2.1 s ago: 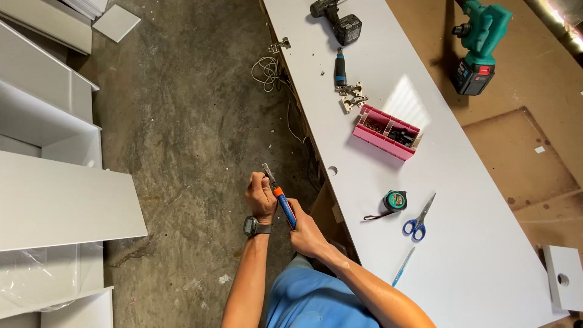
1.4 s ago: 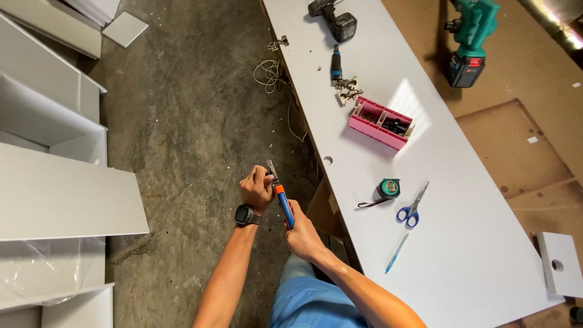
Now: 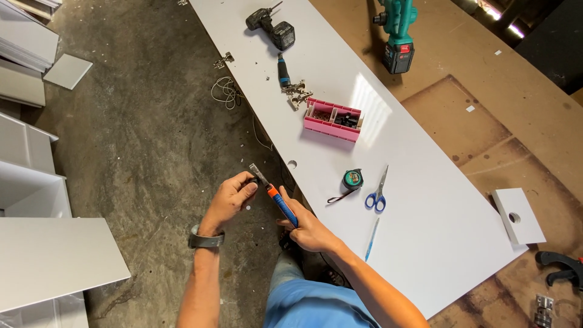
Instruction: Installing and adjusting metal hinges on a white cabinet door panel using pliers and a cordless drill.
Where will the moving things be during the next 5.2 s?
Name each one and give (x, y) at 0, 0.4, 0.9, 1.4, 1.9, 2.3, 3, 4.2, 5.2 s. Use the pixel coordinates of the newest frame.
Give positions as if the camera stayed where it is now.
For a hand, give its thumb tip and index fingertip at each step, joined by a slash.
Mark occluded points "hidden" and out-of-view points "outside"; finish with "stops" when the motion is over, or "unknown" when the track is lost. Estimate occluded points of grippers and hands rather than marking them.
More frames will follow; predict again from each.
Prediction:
blue and orange pliers: (274, 194) (272, 196) (270, 197) (269, 198) (298, 188) (288, 194) (248, 230) (254, 200) (262, 201)
small black plastic fitting: (253, 180) (253, 179) (250, 178) (248, 177) (273, 178) (254, 181) (194, 202) (231, 189) (238, 190)
left hand: (256, 183)/(260, 186) (255, 181)/(259, 186) (249, 177)/(251, 184) (250, 177)/(251, 187) (263, 177)/(278, 188) (247, 179)/(254, 178) (198, 200)/(193, 195) (231, 191)/(229, 184) (240, 197)/(240, 181)
right hand: (297, 236)/(280, 187) (291, 238)/(281, 192) (289, 230)/(278, 200) (276, 231)/(271, 207) (288, 216)/(290, 199) (288, 228)/(286, 203) (270, 258)/(249, 240) (276, 236)/(259, 190) (287, 235)/(276, 190)

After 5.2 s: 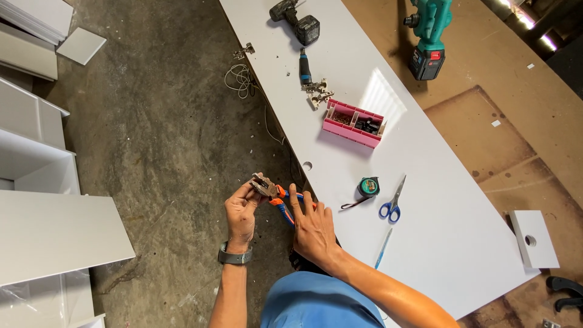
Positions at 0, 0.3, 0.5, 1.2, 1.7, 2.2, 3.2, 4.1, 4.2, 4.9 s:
blue and orange pliers: (281, 197) (279, 197) (280, 199) (279, 178) (277, 190) stops
small black plastic fitting: (257, 184) (255, 185) (255, 186) (261, 165) (261, 173) (257, 172) (258, 170) (264, 171) (265, 172) (264, 181)
left hand: (259, 192)/(259, 175) (258, 192)/(259, 178) (259, 192)/(261, 181) (260, 165)/(262, 164) (260, 170)/(260, 172) (260, 172)/(251, 178) (256, 171)/(257, 170) (259, 167)/(258, 174) (261, 167)/(260, 174) (260, 173)/(263, 177)
right hand: (305, 232)/(295, 186) (303, 233)/(287, 188) (304, 231)/(285, 189) (295, 208)/(286, 167) (297, 232)/(280, 182) (292, 236)/(276, 195) (295, 224)/(285, 197) (287, 221)/(283, 190) (288, 222)/(286, 184) (299, 225)/(287, 189)

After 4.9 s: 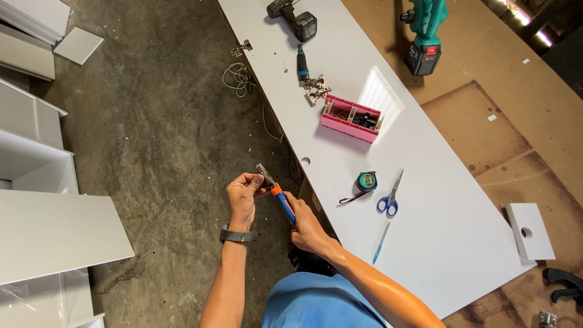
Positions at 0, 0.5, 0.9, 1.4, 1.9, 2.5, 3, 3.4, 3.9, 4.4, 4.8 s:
blue and orange pliers: (277, 191) (270, 190) (258, 206) (256, 211) (251, 216) (260, 202) (259, 202) (260, 203) (252, 213) (245, 220) (288, 203)
small black plastic fitting: (263, 183) (253, 176) (242, 193) (236, 202) (240, 196) (243, 189) (240, 190) (243, 190) (239, 196) (234, 201) (231, 204)
left hand: (259, 175)/(262, 179) (256, 176)/(254, 179) (241, 191)/(240, 194) (210, 181)/(245, 190) (209, 180)/(238, 198) (246, 191)/(242, 185) (242, 191)/(238, 185) (244, 191)/(239, 186) (211, 181)/(239, 194) (199, 192)/(226, 201) (219, 195)/(230, 196)
right hand: (298, 226)/(286, 191) (290, 222)/(281, 195) (281, 242)/(268, 213) (281, 238)/(270, 212) (275, 243)/(263, 218) (278, 238)/(267, 210) (278, 238)/(269, 222) (282, 235)/(275, 197) (275, 237)/(271, 215) (260, 259)/(252, 239) (298, 239)/(298, 217)

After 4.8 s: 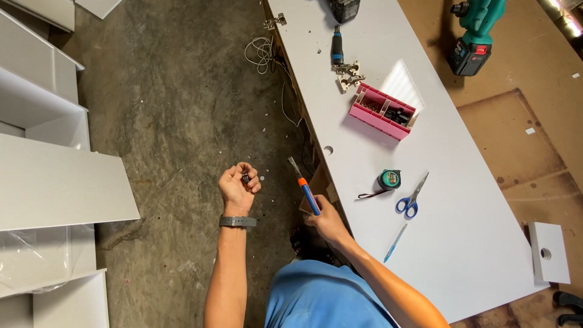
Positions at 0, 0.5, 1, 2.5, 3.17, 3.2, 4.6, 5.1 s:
blue and orange pliers: (303, 185) (400, 215) (386, 212) (351, 185) stops
small black plastic fitting: (245, 178) (268, 183) (284, 196) (312, 155) (263, 108) (261, 107) (331, 167) (335, 167)
black and blue utility knife: (337, 46) (337, 46) (337, 46) (337, 46) (330, 62) (330, 61) (348, 182) (352, 181)
left hand: (234, 167)/(246, 169) (267, 183)/(269, 177) (280, 190)/(286, 193) (312, 156)/(312, 150) (263, 109)/(262, 107) (261, 108)/(261, 106) (335, 170)/(335, 166) (340, 170)/(339, 165)
right hand: (308, 221)/(310, 200) (378, 231)/(402, 231) (366, 230)/(389, 224) (371, 213)/(382, 206) (325, 86)/(347, 73) (323, 85)/(347, 71) (335, 196)/(343, 191) (339, 196)/(349, 188)

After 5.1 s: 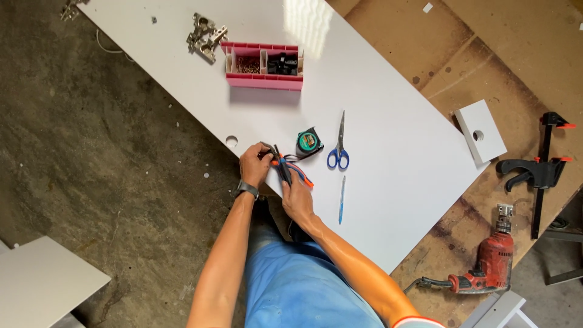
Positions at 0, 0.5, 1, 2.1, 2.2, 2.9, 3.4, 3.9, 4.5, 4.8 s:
blue and orange pliers: (284, 166) (284, 166) (284, 166) (284, 166) (284, 166) (284, 166) (252, 174) (225, 212) (207, 248) (203, 244)
small black plastic fitting: (264, 154) (294, 138) (297, 138) (302, 141) (302, 141) (292, 146) hidden hidden (172, 233) (170, 229)
black and blue utility knife: (284, 170) (319, 154) (319, 155) (320, 156) (319, 157) (340, 165) stops
left hand: (270, 154)/(267, 149) (302, 140)/(300, 136) (302, 139)/(298, 137) (302, 142)/(300, 139) (302, 143)/(300, 141) (292, 149)/(290, 145) (241, 189)/(244, 190) (203, 216)/(203, 215) (172, 236)/(171, 232) (182, 235)/(172, 232)
right hand: (284, 182)/(290, 166) (313, 165)/(317, 159) (313, 167)/(315, 161) (315, 171)/(320, 167) (314, 170)/(319, 167) (309, 176)/(321, 154) (256, 193)/(256, 192) (227, 231)/(236, 231) (248, 270)/(213, 245) (240, 252)/(214, 208)

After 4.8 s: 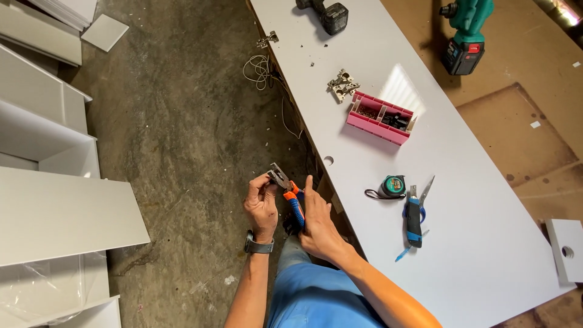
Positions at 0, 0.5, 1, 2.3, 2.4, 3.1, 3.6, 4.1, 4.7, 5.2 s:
blue and orange pliers: (291, 194) (296, 195) (298, 197) (294, 196) (293, 197) (296, 195) (296, 195) (294, 190) (304, 183) (302, 185)
right hand: (303, 226)/(310, 178) (312, 226)/(308, 179) (310, 221)/(305, 184) (309, 224)/(300, 191) (303, 222)/(299, 195) (308, 231)/(298, 185) (314, 229)/(304, 183) (312, 227)/(304, 180) (318, 217)/(312, 172) (321, 209)/(306, 175)

